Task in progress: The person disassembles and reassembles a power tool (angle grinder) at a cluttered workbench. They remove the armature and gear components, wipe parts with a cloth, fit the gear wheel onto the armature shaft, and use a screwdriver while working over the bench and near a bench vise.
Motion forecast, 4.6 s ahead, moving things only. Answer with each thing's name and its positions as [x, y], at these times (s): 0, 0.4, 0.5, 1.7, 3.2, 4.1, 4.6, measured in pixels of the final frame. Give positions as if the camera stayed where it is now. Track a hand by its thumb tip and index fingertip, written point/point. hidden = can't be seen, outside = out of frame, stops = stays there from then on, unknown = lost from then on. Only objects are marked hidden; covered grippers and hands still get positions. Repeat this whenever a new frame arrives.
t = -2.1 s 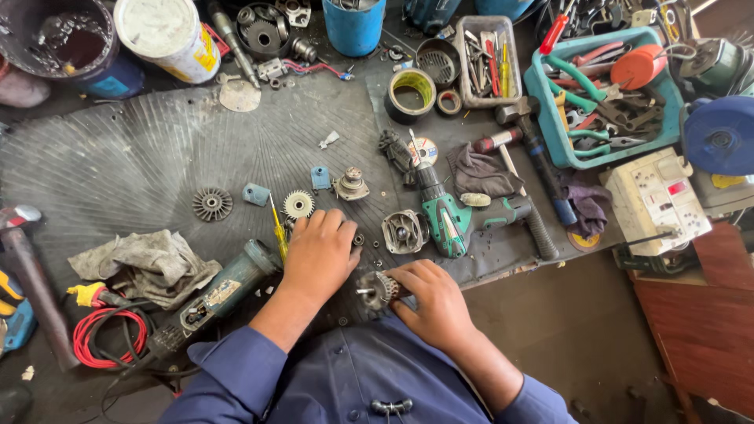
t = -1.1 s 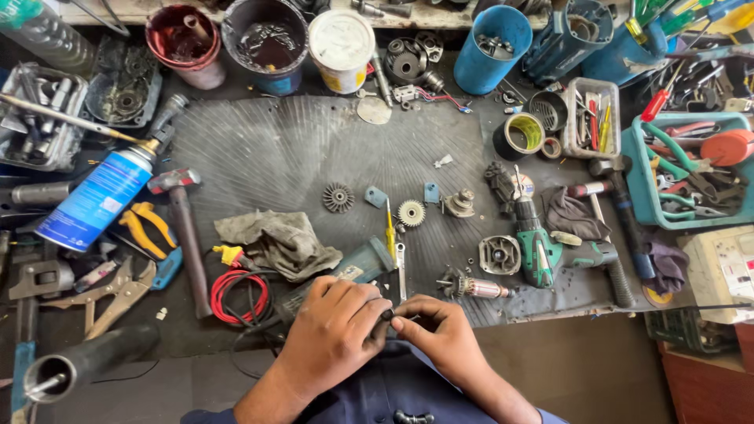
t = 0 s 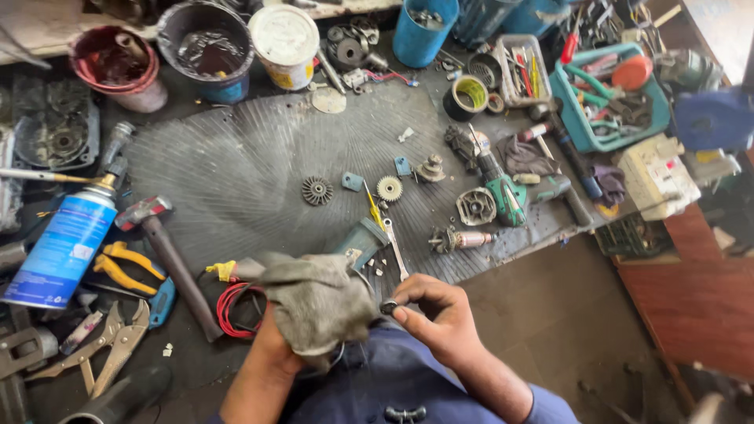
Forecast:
motor armature with fan and copper windings: [462, 240] [462, 240] [462, 240] [462, 240] [462, 240] [452, 241] [463, 259]
grey cloth rag: [313, 299] [327, 299] [329, 309] [376, 293] [256, 213] stops
small round ball bearing: [388, 309] [376, 302] hidden hidden [441, 265] [439, 236] [483, 235]
left hand: [330, 274]/[334, 256] [353, 326]/[346, 292] [358, 320]/[351, 286] [387, 301]/[393, 289] [364, 251]/[361, 222] [448, 242]/[440, 223] [489, 246]/[480, 224]
right hand: [396, 315]/[395, 308] [382, 312]/[386, 303] [384, 317]/[394, 308] [412, 304]/[409, 291] [481, 226]/[422, 224] [481, 250]/[476, 212] [488, 259]/[484, 241]

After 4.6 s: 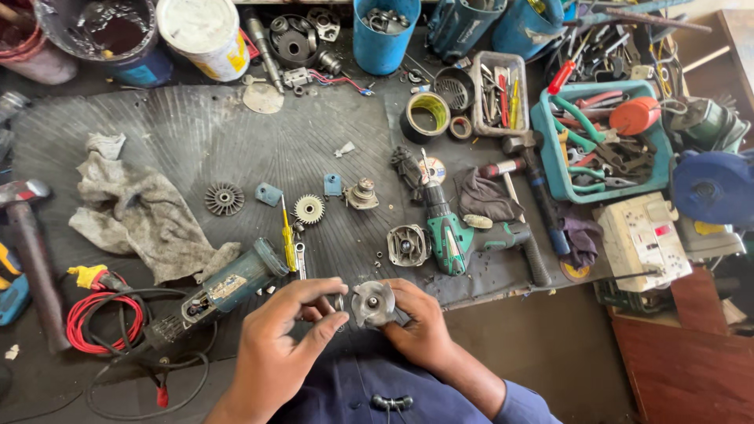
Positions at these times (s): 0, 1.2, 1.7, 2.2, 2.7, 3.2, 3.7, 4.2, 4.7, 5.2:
motor armature with fan and copper windings: [376, 304] [365, 314] [371, 316] [363, 320] [371, 326] [367, 332] [373, 317] [369, 323] [371, 323] [369, 312]
small round ball bearing: [336, 303] [374, 312] [374, 318] [368, 324] [378, 324] [372, 330] [377, 306] [371, 312] [375, 310] [373, 301]
left hand: [340, 319]/[335, 288] [375, 337]/[366, 291] [376, 337]/[366, 317] [369, 339]/[363, 319] [363, 334]/[350, 284] [365, 339]/[367, 306] [368, 321]/[371, 267] [364, 311]/[374, 270] [366, 309]/[369, 265] [313, 258]/[313, 239]
right hand: [378, 320]/[372, 298] [375, 327]/[368, 299] [373, 330]/[367, 305] [369, 334]/[361, 308] [399, 335]/[373, 306] [382, 340]/[365, 320] [386, 313]/[366, 298] [381, 322]/[367, 308] [382, 318]/[368, 303] [408, 319]/[380, 287]

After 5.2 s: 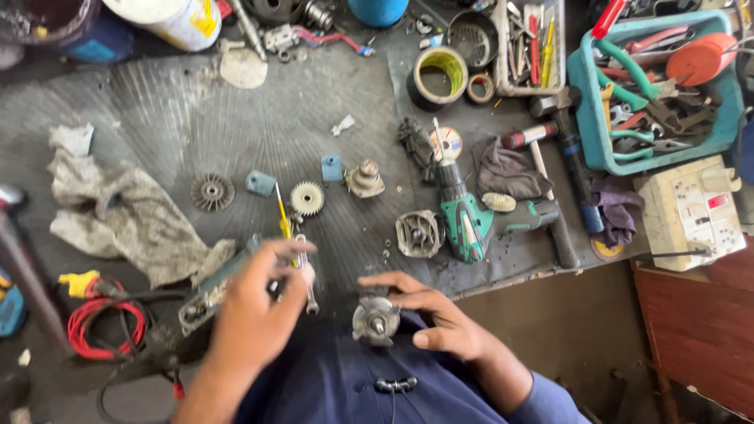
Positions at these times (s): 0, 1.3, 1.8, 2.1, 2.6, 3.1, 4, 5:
motor armature with fan and copper windings: [376, 320] [403, 303] [410, 321] [404, 328] [418, 325] [431, 315] [366, 338] [272, 418]
small metal pinion gear: [297, 220] hidden [346, 280] [356, 298] [386, 303] [403, 282] [347, 300] [285, 356]
small metal nut: [386, 253] [386, 253] [386, 253] [386, 253] [386, 253] [387, 255] [339, 291] [280, 345]
left hand: [306, 275]/[306, 250] [307, 231]/[297, 208] [355, 302]/[357, 286] [360, 323]/[364, 306] [394, 314]/[401, 294] [391, 265]/[389, 256] [318, 319]/[318, 309] [226, 400]/[242, 391]
right hand: [417, 342]/[384, 306] [401, 328]/[399, 297] [405, 341]/[410, 307] [402, 348]/[404, 312] [418, 348]/[414, 319] [428, 334]/[428, 306] [357, 359]/[366, 324] outside/[271, 400]

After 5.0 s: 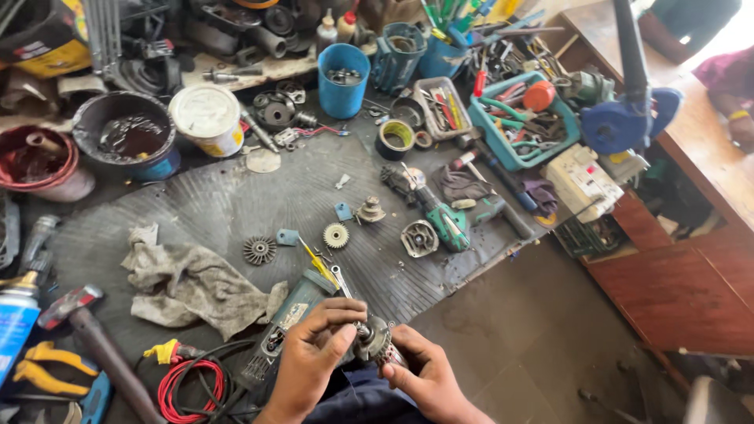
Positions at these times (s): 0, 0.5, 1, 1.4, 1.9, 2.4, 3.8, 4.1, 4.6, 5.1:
motor armature with fan and copper windings: [382, 347] [396, 364] [409, 334] [429, 289] [446, 262] [445, 271] [445, 283] [454, 285] [461, 277] [497, 306]
silver combination wrench: [342, 283] [342, 283] [342, 283] [342, 283] [341, 278] [377, 292] [397, 297] [403, 293] [412, 283] [420, 291]
small metal pinion gear: [364, 332] [379, 347] [392, 317] [412, 280] [433, 250] [428, 261] [426, 278] [435, 277] [444, 269] [490, 300]
small metal nut: [358, 325] [376, 340] [394, 310] [415, 270] [431, 247] [425, 258] hidden hidden hidden hidden
left hand: [351, 334]/[361, 322] [375, 339]/[377, 334] [387, 308]/[393, 304] [411, 268]/[408, 265] [380, 283]/[370, 271] [384, 302]/[374, 271] [427, 289]/[423, 268] [439, 279]/[434, 262] [445, 269]/[445, 255] [480, 294]/[492, 280]
right hand: [384, 369]/[374, 342] [400, 387]/[388, 359] [413, 349]/[402, 331] [439, 303]/[423, 289] [449, 275]/[438, 261] [443, 289]/[438, 270] [454, 285]/[440, 287] [458, 301]/[451, 293] [473, 309]/[454, 291] [523, 343]/[530, 326]

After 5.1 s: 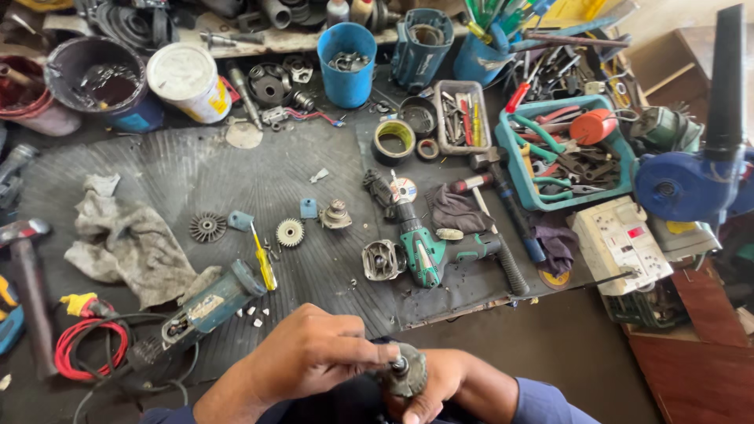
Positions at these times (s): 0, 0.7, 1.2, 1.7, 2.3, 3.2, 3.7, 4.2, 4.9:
motor armature with fan and copper windings: [405, 376] [385, 342] [359, 333] [316, 347] [289, 379] [269, 376] [260, 368] [270, 364] [293, 311]
silver combination wrench: [342, 323] [351, 341] [337, 295] [330, 299] [313, 317] [308, 319] [302, 321] [327, 308] [333, 159]
small metal pinion gear: [399, 365] [375, 331] [343, 326] [305, 334] [275, 357] [260, 352] [252, 350] [274, 354] [297, 304]
left hand: [366, 360]/[387, 347] [355, 339]/[374, 324] [314, 347]/[332, 312] [323, 345]/[342, 332] [304, 393]/[318, 383] [290, 363]/[284, 381] [277, 355]/[276, 367] [285, 380]/[282, 374] [314, 326]/[299, 287]
right hand: outside/[437, 415] [373, 377]/[373, 363] [359, 347]/[374, 336] [321, 357]/[340, 347] [299, 421]/[308, 384] [242, 397]/[270, 385] [244, 378]/[257, 386] [317, 268]/[282, 286] [307, 157]/[308, 124]

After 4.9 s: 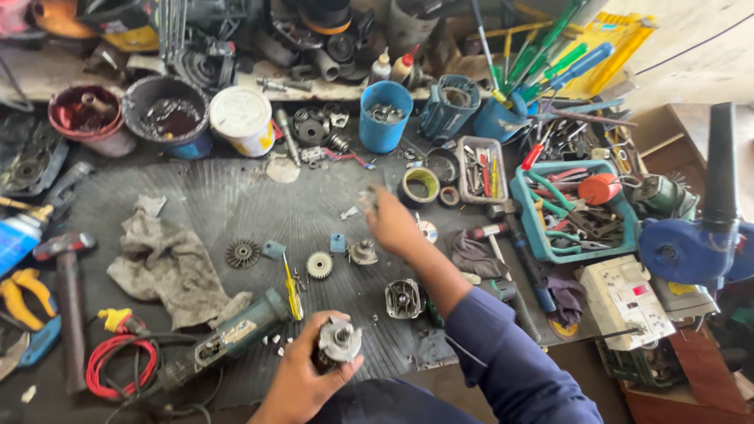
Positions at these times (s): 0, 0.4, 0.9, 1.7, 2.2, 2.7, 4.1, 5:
motor armature with fan and copper windings: [338, 344] [332, 345] [323, 376] [370, 405] [395, 388] [400, 397] [372, 346] [361, 341]
silver combination wrench: [368, 200] [377, 215] stops
small metal pinion gear: [342, 337] [335, 343] [323, 368] [349, 361] [366, 376] hidden [373, 346] [363, 341]
small metal nut: [342, 334] [335, 341] [322, 365] [345, 351] hidden hidden [373, 346] [363, 341]
left hand: [358, 360]/[344, 321] [352, 379]/[344, 311] outside/[320, 334] outside/[366, 348] [378, 419]/[387, 348] outside/[402, 354] [378, 378]/[370, 289] [367, 368]/[354, 283]
right hand: [359, 202]/[362, 173] [358, 355]/[356, 310] [309, 402]/[322, 375] outside/[340, 412] outside/[394, 415] outside/[384, 410] [369, 387]/[349, 349] [354, 380]/[335, 337]

